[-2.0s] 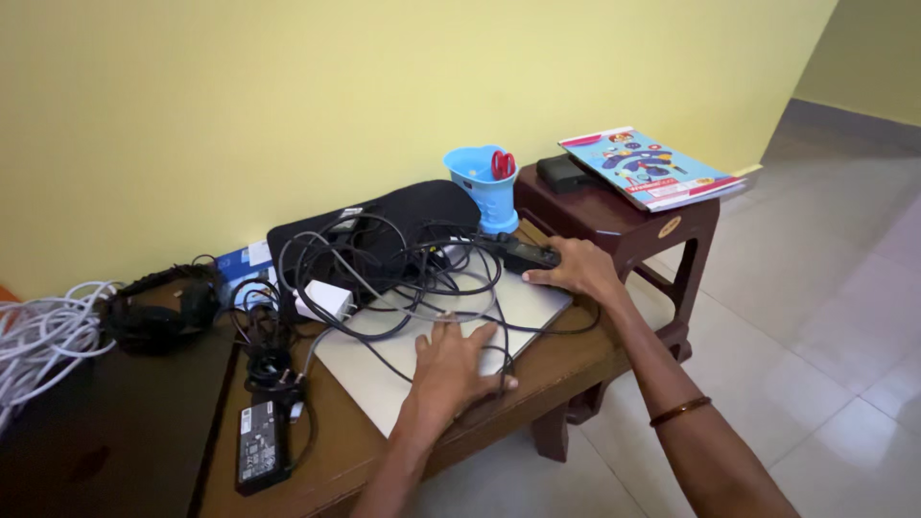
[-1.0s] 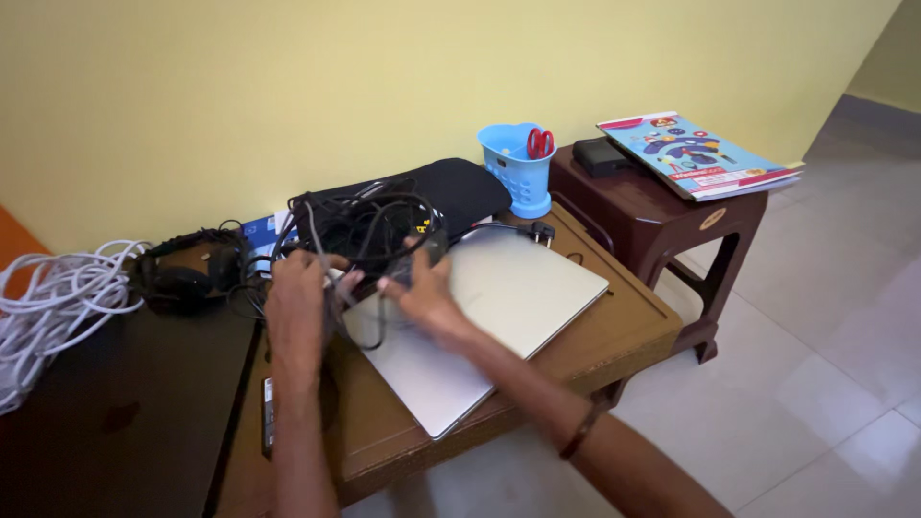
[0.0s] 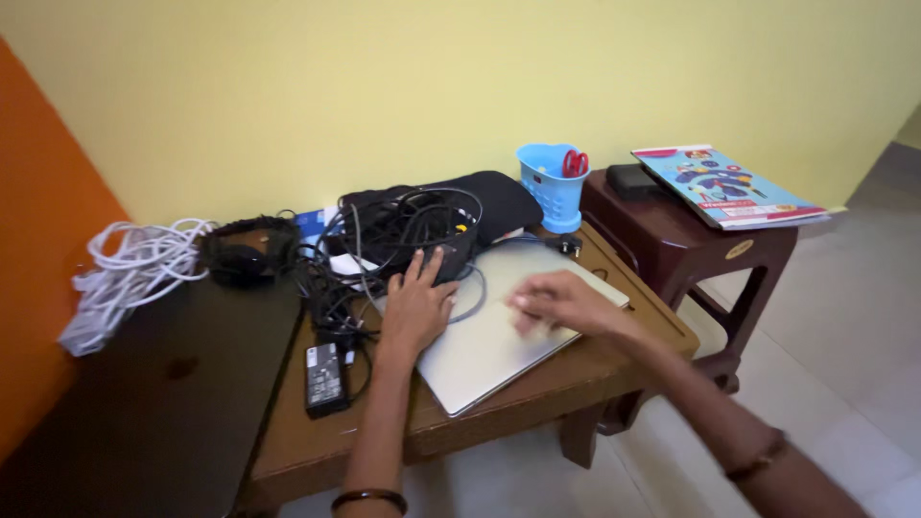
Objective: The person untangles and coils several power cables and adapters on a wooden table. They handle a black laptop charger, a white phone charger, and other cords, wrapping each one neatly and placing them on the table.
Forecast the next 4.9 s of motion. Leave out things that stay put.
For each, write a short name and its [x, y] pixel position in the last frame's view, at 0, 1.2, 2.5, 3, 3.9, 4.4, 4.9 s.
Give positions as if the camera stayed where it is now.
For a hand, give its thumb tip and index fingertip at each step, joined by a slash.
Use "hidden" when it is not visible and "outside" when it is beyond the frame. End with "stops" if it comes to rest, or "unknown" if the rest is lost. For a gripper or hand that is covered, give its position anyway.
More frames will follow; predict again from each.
silver laptop: [497, 328] [497, 328] [497, 328] [497, 328] [497, 328] [516, 324] [510, 319]
black laptop charger with cord: [449, 259] [446, 285] stops
short black cable tie: [599, 275] [599, 276] hidden [483, 246] [196, 387] [222, 372] [222, 372]
left hand: [452, 302]/[455, 287] [555, 360]/[558, 312] [557, 346]/[570, 318] [501, 257]/[478, 208] [271, 313]/[280, 312] [422, 349]/[442, 329] [413, 363]/[461, 341]
right hand: [522, 302]/[512, 307] [604, 277]/[604, 265] [616, 271]/[617, 270] [487, 243]/[481, 229] [456, 294]/[445, 287] [582, 340]/[583, 347] [575, 324]/[577, 312]

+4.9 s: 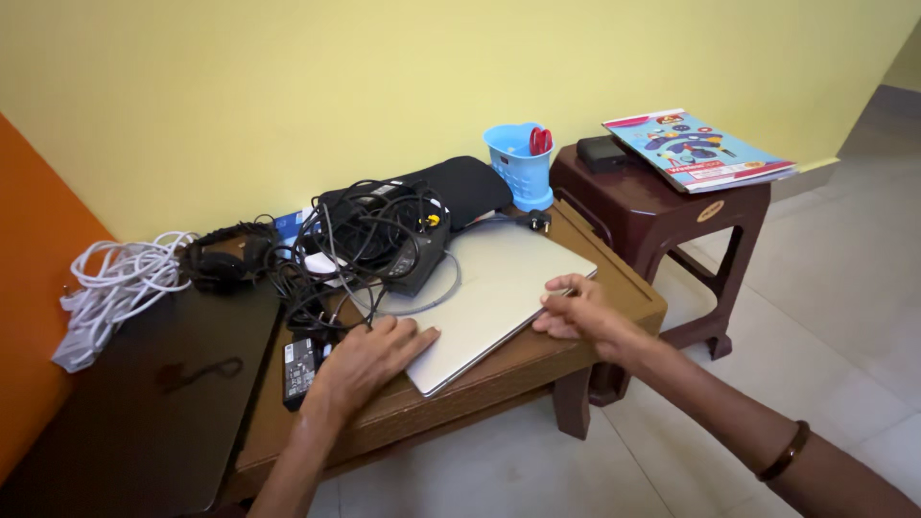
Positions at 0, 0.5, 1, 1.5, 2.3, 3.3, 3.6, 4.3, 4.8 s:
silver laptop: [478, 299] [505, 278] [548, 277] [578, 273] [569, 269] [558, 280] stops
black laptop charger with cord: [414, 265] [414, 265] [414, 265] [414, 265] [414, 265] [433, 305] [441, 314] [449, 306] [454, 213]
left hand: [387, 348]/[432, 324] [465, 325]/[487, 307] [606, 317]/[607, 291] [635, 310]/[644, 283] [656, 312]/[644, 318] [412, 297]/[410, 308] [420, 300]/[420, 298] [416, 311]/[426, 301] [407, 243]/[389, 213]
right hand: [544, 299]/[548, 288] [574, 277]/[581, 264] [607, 257]/[603, 263] [618, 244]/[624, 255] [608, 241]/[617, 240] [419, 286]/[441, 256] [412, 293]/[447, 251] [432, 278]/[445, 252] [432, 199]/[442, 153]

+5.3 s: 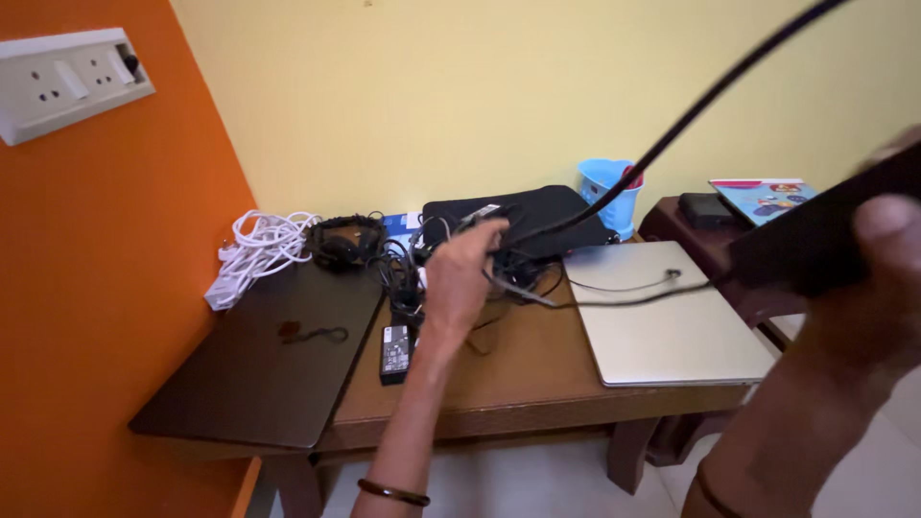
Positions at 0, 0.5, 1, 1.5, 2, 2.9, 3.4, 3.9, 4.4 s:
black laptop charger with cord: [820, 230] [919, 222] [681, 214] [701, 226] [519, 313] [552, 351] [579, 340] [639, 346] [597, 347]
left hand: [487, 245]/[504, 216] [446, 237]/[448, 226] [612, 288]/[597, 240] [501, 292]/[508, 285] [525, 182]/[516, 169] [507, 213]/[509, 195] [510, 243]/[511, 237] [517, 185]/[495, 177] [556, 192]/[580, 199]
right hand: [854, 208]/[878, 164] outside [681, 175]/[715, 114] [710, 187]/[743, 164] [508, 269]/[505, 260] [515, 276]/[510, 222] [651, 182]/[644, 173] [785, 162]/[785, 162] [563, 244]/[555, 220]

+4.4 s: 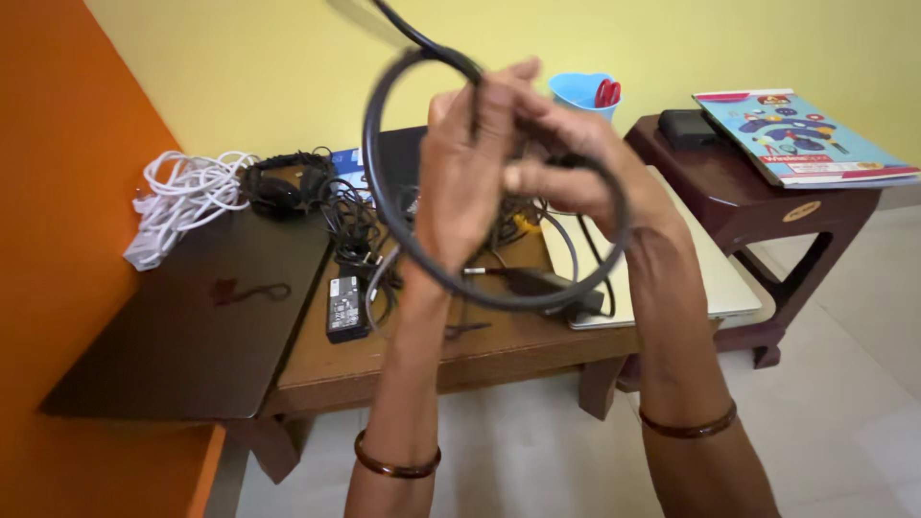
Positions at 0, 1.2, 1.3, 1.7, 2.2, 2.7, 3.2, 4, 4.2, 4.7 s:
black laptop charger with cord: [551, 291] [555, 295] [554, 298] [550, 296] [549, 299] [550, 297] [545, 291] [727, 296] [726, 284] [588, 292]
left hand: [491, 96]/[529, 109] [522, 223]/[515, 175] [509, 213]/[511, 188] [468, 206]/[486, 205] [488, 233]/[486, 206] [456, 210]/[464, 208] [326, 208]/[331, 202] [396, 234]/[396, 181] [452, 211]/[464, 166] [408, 84]/[427, 102]
right hand: [510, 169]/[502, 140] [530, 106]/[537, 114] [530, 109]/[538, 118] [507, 140]/[526, 146] [517, 137]/[518, 142] [554, 110]/[551, 128] [647, 74]/[646, 98] outside outside outside

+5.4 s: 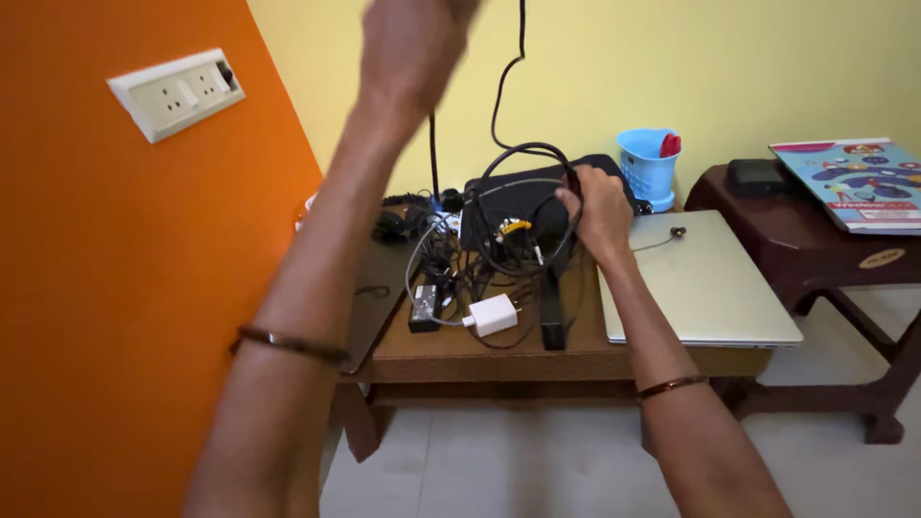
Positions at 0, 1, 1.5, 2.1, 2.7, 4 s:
black laptop charger with cord: [551, 295] [556, 308] [555, 308] [566, 304] [555, 310] [561, 312]
left hand: [480, 0]/[468, 12] [438, 119]/[428, 91] [545, 236]/[536, 188] [481, 222]/[512, 200] [524, 242]/[521, 235] [526, 238]/[539, 208]
right hand: [559, 188]/[573, 176] [573, 230]/[566, 185] [686, 92]/[639, 128] [905, 48]/[840, 72] [745, 69]/[707, 65] [648, 91]/[625, 112]

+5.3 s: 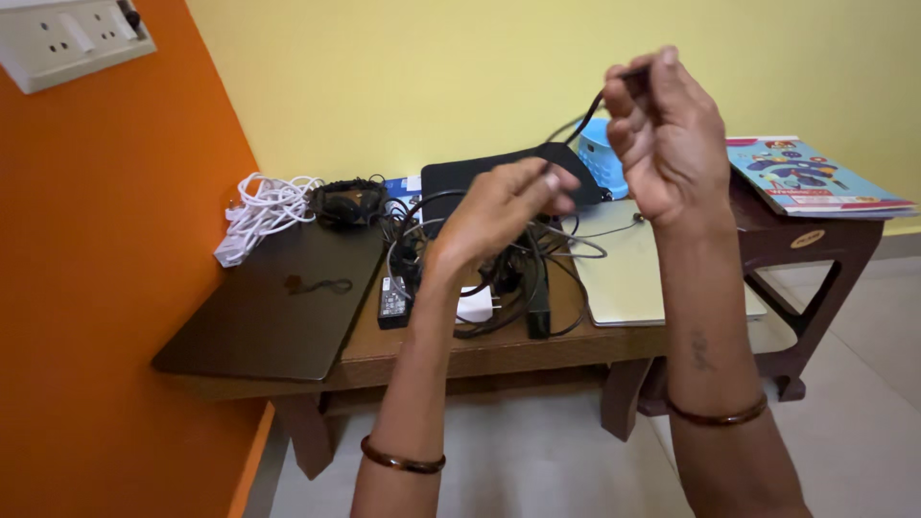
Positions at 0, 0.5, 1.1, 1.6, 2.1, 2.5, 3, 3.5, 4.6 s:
left hand: [558, 179]/[570, 183] [442, 74]/[460, 67] [523, 130]/[549, 139] [528, 161]/[536, 149] [575, 220]/[599, 200] [429, 100]/[456, 100] [339, 107]/[368, 120] [514, 194]/[514, 192] [561, 194]/[558, 164]
right hand: [676, 49]/[646, 68] [666, 45]/[660, 58] [561, 119]/[543, 128] [617, 106]/[587, 114] [640, 81]/[622, 77] [566, 163]/[555, 144] [599, 182]/[592, 185] [563, 182]/[555, 110] [573, 123]/[566, 119]

